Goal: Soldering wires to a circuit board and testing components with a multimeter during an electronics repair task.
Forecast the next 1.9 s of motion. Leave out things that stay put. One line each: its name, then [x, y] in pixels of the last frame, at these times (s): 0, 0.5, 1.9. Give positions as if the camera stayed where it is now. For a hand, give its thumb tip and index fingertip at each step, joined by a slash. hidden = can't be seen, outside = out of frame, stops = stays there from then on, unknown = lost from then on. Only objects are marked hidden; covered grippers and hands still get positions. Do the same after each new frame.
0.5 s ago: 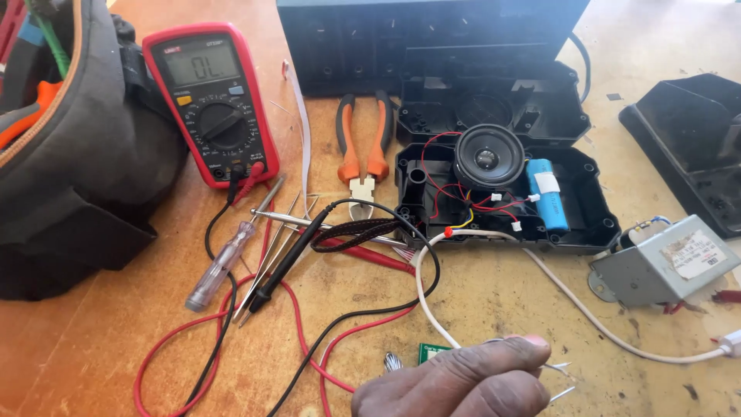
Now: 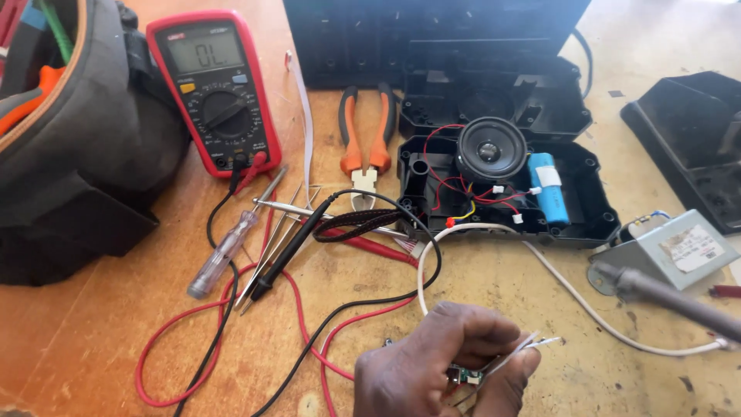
blue-handled soldering iron: hidden [701, 251] [634, 250]
white cable with stripped ends: [492, 227] [490, 231] [476, 232]
left hand: [529, 344]/[515, 339] [536, 357]/[511, 321] [526, 391]/[511, 307]

